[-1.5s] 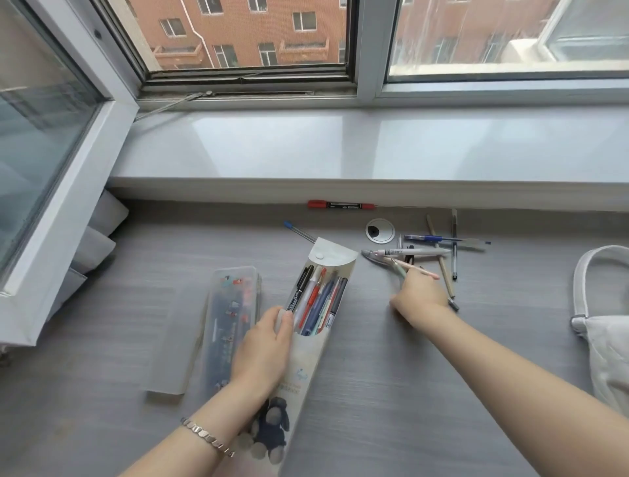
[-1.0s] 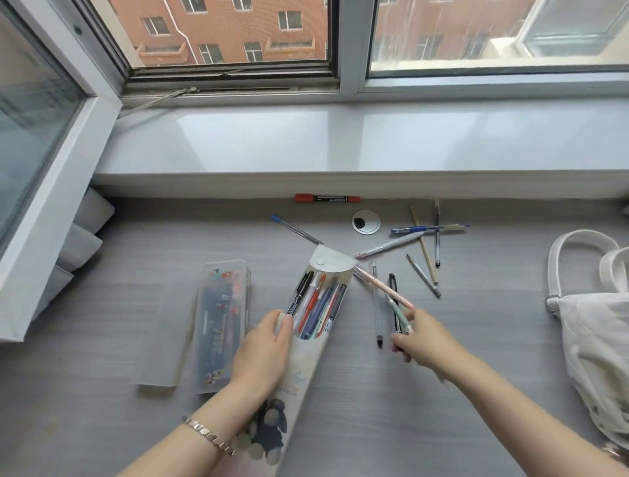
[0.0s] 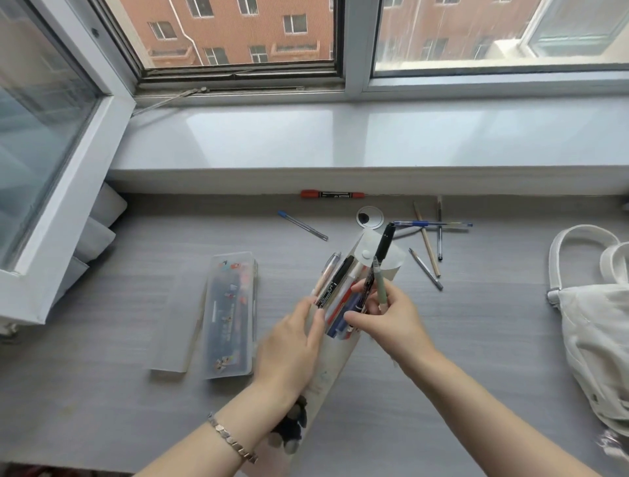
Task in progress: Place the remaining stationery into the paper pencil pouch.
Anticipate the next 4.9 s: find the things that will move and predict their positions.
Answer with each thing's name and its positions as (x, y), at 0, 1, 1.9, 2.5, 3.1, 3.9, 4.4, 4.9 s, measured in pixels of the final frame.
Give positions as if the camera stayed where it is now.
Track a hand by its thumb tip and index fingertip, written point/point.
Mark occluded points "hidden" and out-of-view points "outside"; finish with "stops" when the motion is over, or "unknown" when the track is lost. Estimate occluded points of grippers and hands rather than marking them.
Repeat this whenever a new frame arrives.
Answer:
printed paper pencil pouch: (322, 359) (327, 358) (332, 367) (334, 366) (337, 375) (336, 375) (331, 376) (331, 386)
pale green pen: (380, 287) (382, 287) (365, 309) (355, 323) (361, 333) (364, 329) (355, 329) (358, 352)
thick black pen: (377, 264) (373, 293) (373, 314) (374, 329) (370, 346) (375, 344) (374, 331) (378, 360)
left hand: (320, 303)/(321, 289) (326, 300)/(328, 290) (332, 309)/(333, 307) (331, 314)/(333, 311) (341, 321)/(339, 327) (340, 322)/(337, 316) (331, 319)/(331, 323) (331, 333)/(336, 332)
right hand: (346, 315)/(350, 296) (355, 300)/(385, 249) (379, 331)/(346, 333) (397, 286)/(391, 267) (354, 315)/(388, 269) (394, 295)/(376, 273) (412, 308)/(386, 285) (400, 298)/(393, 285)

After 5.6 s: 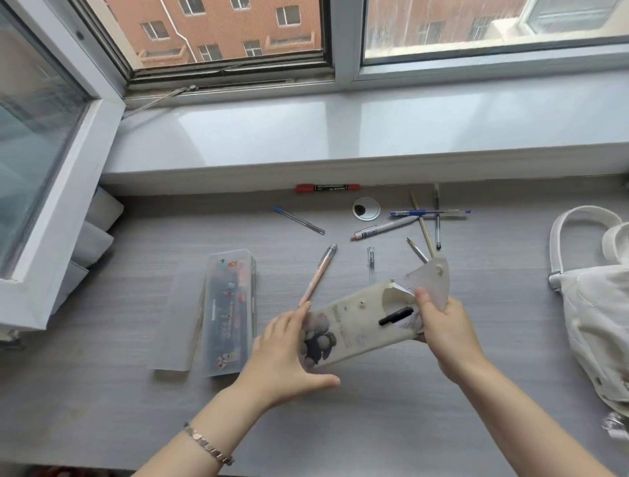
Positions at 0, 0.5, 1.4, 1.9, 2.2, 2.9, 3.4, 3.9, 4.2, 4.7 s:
printed paper pencil pouch: (354, 325) (342, 328) (345, 325) (351, 325) (351, 335) (343, 318) (345, 343) (342, 344) (347, 342) (305, 311)
left hand: (340, 380)/(311, 296) (322, 358)/(314, 293) (325, 357)/(314, 288) (331, 343)/(332, 285) (330, 349)/(332, 291) (324, 349)/(309, 283) (310, 362)/(318, 298) (304, 358)/(323, 307) (300, 341)/(331, 305) (313, 349)/(273, 304)
right hand: (415, 286)/(405, 304) (414, 323)/(394, 318) (390, 303)/(385, 301) (423, 319)/(413, 313) (420, 336)/(420, 343) (417, 300)/(387, 280) (383, 337)/(392, 336) (364, 340)/(367, 335) (382, 343)/(390, 318) (335, 288)/(357, 243)

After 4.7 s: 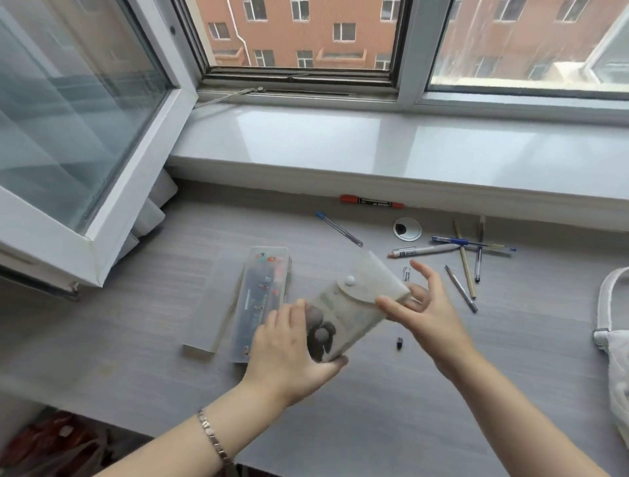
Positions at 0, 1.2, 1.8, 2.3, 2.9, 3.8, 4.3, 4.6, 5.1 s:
printed paper pencil pouch: (340, 317) (248, 301) stops
plain frosted plastic pencil case: (216, 303) (345, 288) (341, 293) (306, 266) (364, 289) (378, 284) (387, 285) (384, 277) (385, 264)
peach pen: hidden hidden hidden (361, 264) (358, 271) (368, 275) (379, 271) (384, 263) (379, 252)
clear pen with black end: (403, 320) (403, 320) (403, 301) (347, 264) hidden hidden hidden hidden hidden
long wooden pencil: (465, 260) (465, 260) (465, 260) (465, 260) (465, 260) (459, 240) (406, 267) (391, 278) (385, 266)
short silver pencil: (461, 289) (461, 289) (461, 289) (461, 289) (461, 289) (430, 285) (409, 282) (389, 289) (394, 274)
blue grip gel pen: (472, 244) (472, 244) (472, 244) (472, 244) (472, 244) (472, 244) (472, 244) (472, 244) (452, 228)
left hand: (344, 355)/(308, 304) (358, 314)/(341, 292) (340, 293)/(343, 292) (307, 267)/(297, 263) (360, 278)/(348, 285) (371, 273)/(359, 280) (382, 276)/(370, 282) (390, 276)/(375, 277) (381, 259)/(370, 264)
right hand: (375, 300)/(402, 260) (370, 245)/(338, 261) (399, 280)/(405, 283) (349, 286)/(368, 272) (390, 273)/(377, 267) (469, 272)/(470, 261) (402, 289)/(394, 289) (401, 272)/(388, 264) (473, 238)/(466, 230)

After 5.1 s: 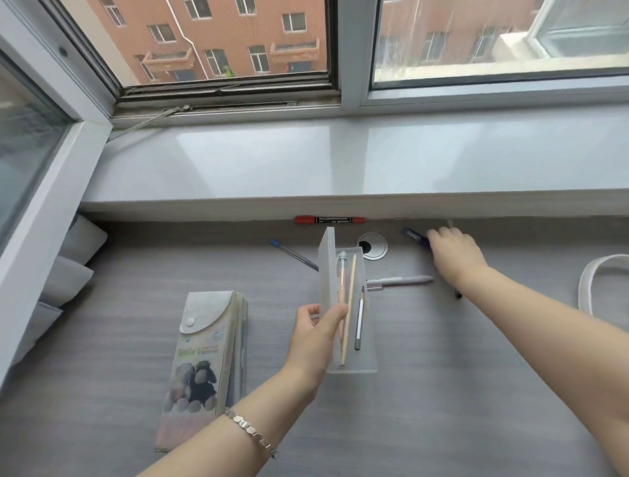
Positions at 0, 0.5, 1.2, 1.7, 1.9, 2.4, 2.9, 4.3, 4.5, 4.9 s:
plain frosted plastic pencil case: (348, 309) (344, 310) (325, 319) (315, 318) (309, 308) (265, 279) (278, 281) (369, 381) (364, 381) (375, 379)
peach pen: (342, 287) (336, 292) (314, 302) (304, 300) (303, 289) (257, 262) (272, 263) hidden hidden hidden
long wooden pencil: (349, 309) (344, 310) (331, 321) (320, 318) (319, 316) (273, 291) (287, 291) hidden hidden hidden
short silver pencil: (360, 319) (354, 321) (337, 326) (326, 323) (323, 315) hidden hidden hidden hidden hidden
blue grip gel pen: (421, 239) (446, 253) (323, 314) (311, 311) (309, 304) (261, 271) (276, 273) hidden hidden hidden
slim clear black pen: (455, 266) (442, 258) hidden hidden hidden hidden hidden hidden hidden hidden
thick white pen: (398, 282) (398, 282) (398, 282) (335, 293) (305, 294) (266, 271) (280, 274) (403, 390) (397, 423) (412, 380)
blue-capped ballpoint pen: (296, 256) (296, 256) (296, 256) (296, 256) (296, 256) (288, 247) (323, 236) (396, 363) (417, 356) (372, 393)
red and black marker: (329, 220) (329, 220) (329, 220) (329, 220) (329, 220) (329, 220) (325, 232) (378, 383) (373, 391) (385, 393)
left hand: (343, 301)/(333, 303) (337, 303)/(327, 306) (317, 314)/(308, 316) (306, 312)/(297, 311) (305, 305)/(290, 304) (259, 276)/(248, 278) (279, 273)/(266, 279) (366, 402)/(356, 367) (366, 394)/(349, 364) (373, 397)/(360, 369)
right hand: (444, 248)/(435, 239) (442, 263)/(443, 274) (383, 278)/(372, 259) (335, 283)/(335, 290) (331, 265)/(327, 268) (299, 249)/(299, 241) (340, 234)/(338, 224) (375, 363)/(391, 333) (406, 353)/(390, 343) (368, 367)/(362, 373)

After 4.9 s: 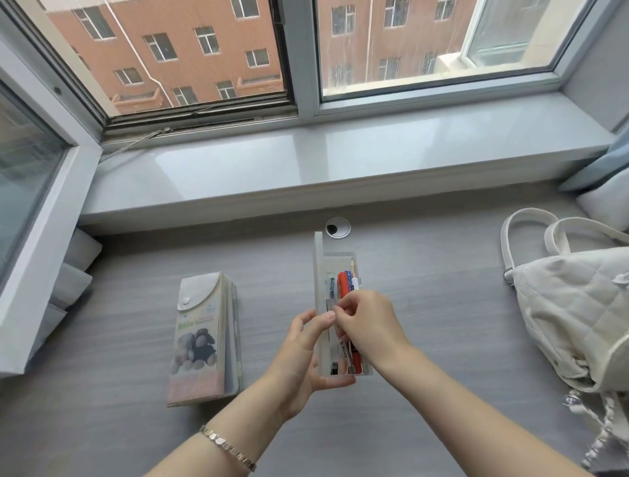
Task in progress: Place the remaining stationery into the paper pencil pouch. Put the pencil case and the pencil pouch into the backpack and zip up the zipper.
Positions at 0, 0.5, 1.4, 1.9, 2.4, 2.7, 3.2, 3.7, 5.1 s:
plain frosted plastic pencil case: (340, 310) (340, 305) (334, 308) (260, 314) (259, 316) (274, 343) stops
white quilted backpack: (577, 313) (577, 313) (577, 313) (577, 313) (577, 313) (577, 313) (543, 310) (466, 287) (397, 331)
blue-capped ballpoint pen: (339, 320) (335, 287) hidden hidden hidden hidden hidden hidden hidden
red and black marker: (349, 320) (352, 281) (336, 305) (266, 310) hidden hidden hidden hidden hidden
left hand: (337, 316)/(330, 310) (343, 306)/(348, 299) (353, 350)/(301, 296) (280, 331)/(240, 321) (304, 321)/(293, 309) (428, 284)/(416, 280) (565, 307)/(550, 319) (594, 256)/(546, 272) (406, 309)/(420, 342)
right hand: (335, 304)/(331, 310) (331, 326)/(330, 300) (337, 318)/(328, 320) (321, 318)/(315, 324) (373, 332)/(364, 333) (543, 287)/(533, 281) outside (543, 252)/(612, 246) (435, 346)/(423, 318)

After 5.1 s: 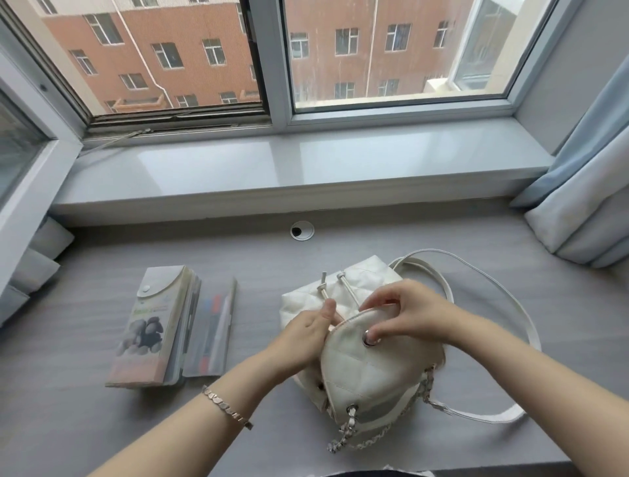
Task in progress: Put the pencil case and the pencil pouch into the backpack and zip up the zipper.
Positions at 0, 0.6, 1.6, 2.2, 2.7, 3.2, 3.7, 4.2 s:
white quilted backpack: (359, 334) (355, 324) (348, 330) (355, 315) (340, 308) (351, 322) (334, 313) (336, 314)
left hand: (338, 301)/(347, 331) (321, 317)/(309, 329) (309, 384)/(320, 371) (331, 295)/(326, 255) (288, 235)/(291, 231) (291, 293)/(309, 280) (238, 275)/(241, 277) (234, 333)/(187, 308)
right hand: (360, 335)/(352, 310) (385, 383)/(421, 394) (315, 232)/(333, 213) (399, 371)/(379, 351) (404, 372)/(387, 361) (343, 274)/(345, 269) (327, 274)/(340, 260) (327, 271)/(333, 266)

